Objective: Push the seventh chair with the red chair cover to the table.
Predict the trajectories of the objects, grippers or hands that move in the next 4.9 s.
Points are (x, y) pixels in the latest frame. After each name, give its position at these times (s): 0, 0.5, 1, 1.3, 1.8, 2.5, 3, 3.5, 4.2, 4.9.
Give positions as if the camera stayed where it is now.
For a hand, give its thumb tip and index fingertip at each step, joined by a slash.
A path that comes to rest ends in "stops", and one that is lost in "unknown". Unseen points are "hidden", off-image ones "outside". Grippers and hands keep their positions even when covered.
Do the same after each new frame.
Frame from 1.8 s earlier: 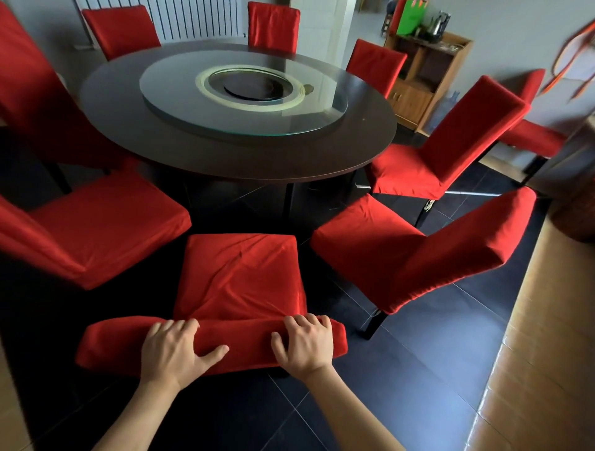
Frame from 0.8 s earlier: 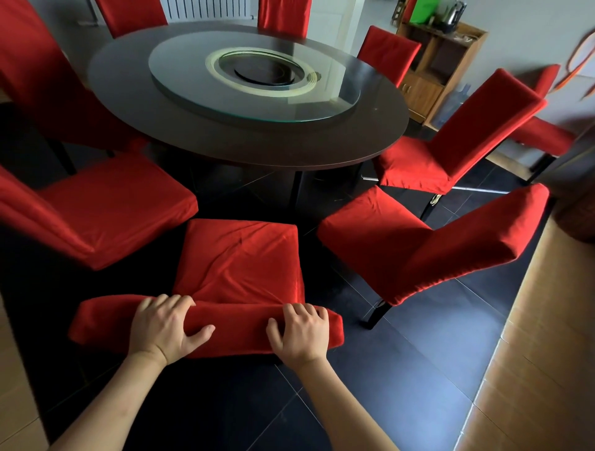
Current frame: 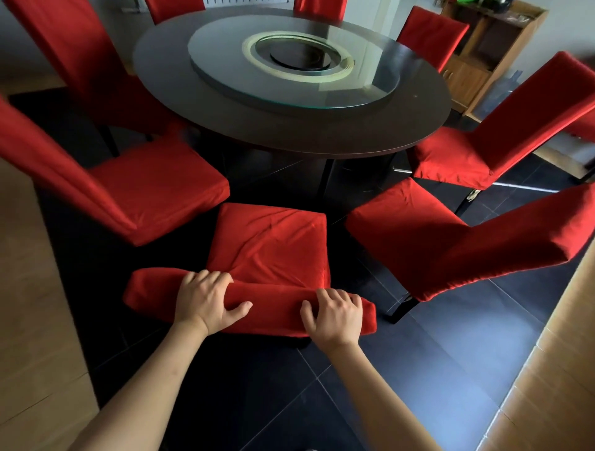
chair with wrinkled red cover: (265, 274) (266, 274) (264, 272) (267, 271) (269, 271) (251, 275) stops
chair with red cover: (121, 193) (121, 193) (121, 193) (121, 193) (121, 193) (121, 193) (121, 193) (121, 193) (121, 193) (139, 186)
left hand: (249, 298)/(223, 294) (249, 300)/(222, 295) (249, 299)/(222, 294) (249, 299)/(221, 294) (250, 299)/(223, 292) (161, 286)/(144, 271) outside outside outside outside
right hand: (307, 300)/(319, 312) (308, 299)/(320, 311) (307, 301)/(319, 312) (306, 301)/(319, 311) (308, 301)/(320, 312) (223, 280)/(243, 271) (17, 198)/(57, 193) outside outside outside

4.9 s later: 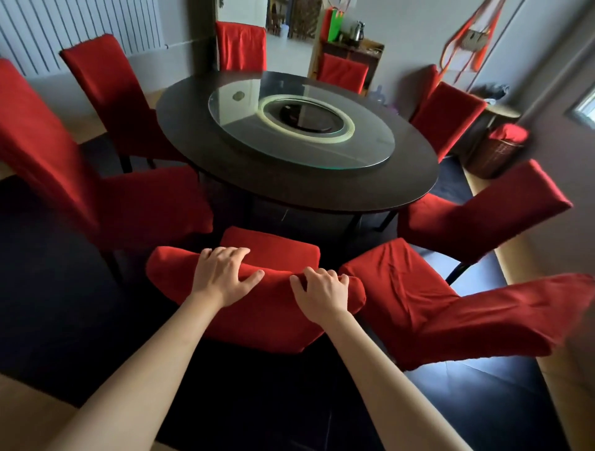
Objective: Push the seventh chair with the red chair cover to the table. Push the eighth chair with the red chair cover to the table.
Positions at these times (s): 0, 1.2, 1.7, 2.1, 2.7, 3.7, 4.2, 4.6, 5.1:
chair with red cover: (265, 293) (259, 299) (258, 311) (260, 311) (258, 306) (245, 301) (246, 301) (245, 300) (241, 301)
left hand: (261, 270)/(243, 250) (251, 296)/(222, 304) (222, 309)/(195, 311) (218, 313)/(191, 315) (224, 299)/(196, 305) (187, 288)/(165, 291) stops
right hand: (292, 274)/(304, 278) (297, 286)/(312, 303) (272, 322)/(287, 337) (271, 318)/(285, 338) (277, 297)/(292, 315) (240, 303)/(253, 318) (242, 303)/(255, 315) (241, 298)/(257, 310) (239, 298)/(256, 307)

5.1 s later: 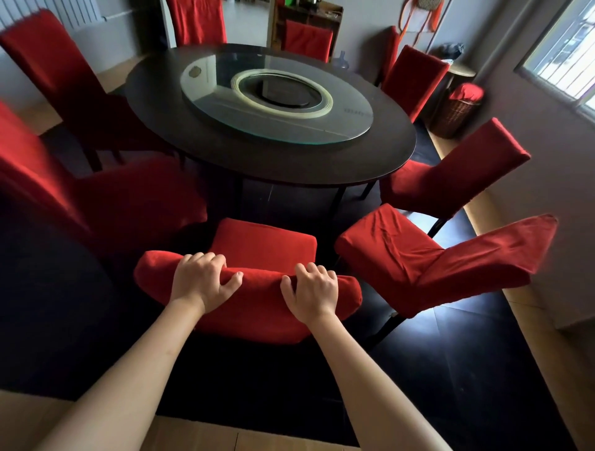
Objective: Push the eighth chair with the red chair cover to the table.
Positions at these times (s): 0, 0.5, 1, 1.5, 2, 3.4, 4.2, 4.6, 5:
tall chair with red cover: (84, 200) (84, 200) (84, 200) (84, 200) (84, 200) (98, 187) stops
left hand: (239, 272)/(216, 277) (221, 252)/(204, 249) (14, 189)/(11, 182) outside outside outside outside outside outside
right hand: (286, 275)/(300, 281) (272, 251)/(287, 259) (125, 192)/(152, 197) (13, 142)/(45, 148) outside/(17, 102) outside outside stops

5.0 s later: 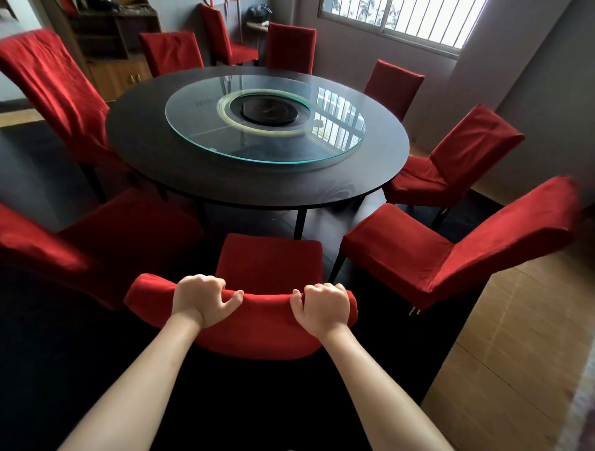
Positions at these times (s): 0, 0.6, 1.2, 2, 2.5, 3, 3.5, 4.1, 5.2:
chair with smooth red cover: (93, 249) (93, 249) (93, 249) (93, 249) (93, 249) (93, 249) (93, 249) (93, 249) (83, 227)
left hand: (240, 290)/(212, 302) (235, 299)/(217, 283) (135, 339)/(122, 293) outside outside outside outside outside outside
right hand: (298, 290)/(311, 310) (290, 297)/(305, 275) (228, 327)/(254, 286) outside outside outside outside outside/(7, 205) outside

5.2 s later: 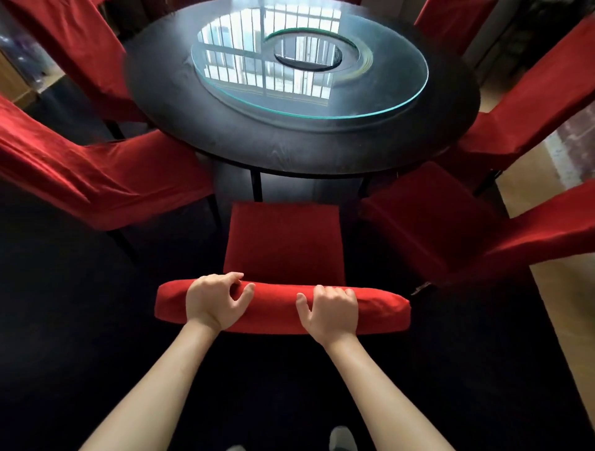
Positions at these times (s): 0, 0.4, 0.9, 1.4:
chair with smooth red cover: (284, 276) (274, 271) stops
left hand: (253, 282)/(239, 282) (228, 274)/(217, 272) (227, 274)/(215, 271) (226, 275)/(212, 266)
right hand: (302, 294)/(320, 310) (278, 289)/(295, 305) (275, 289)/(294, 306) (274, 291)/(294, 287)

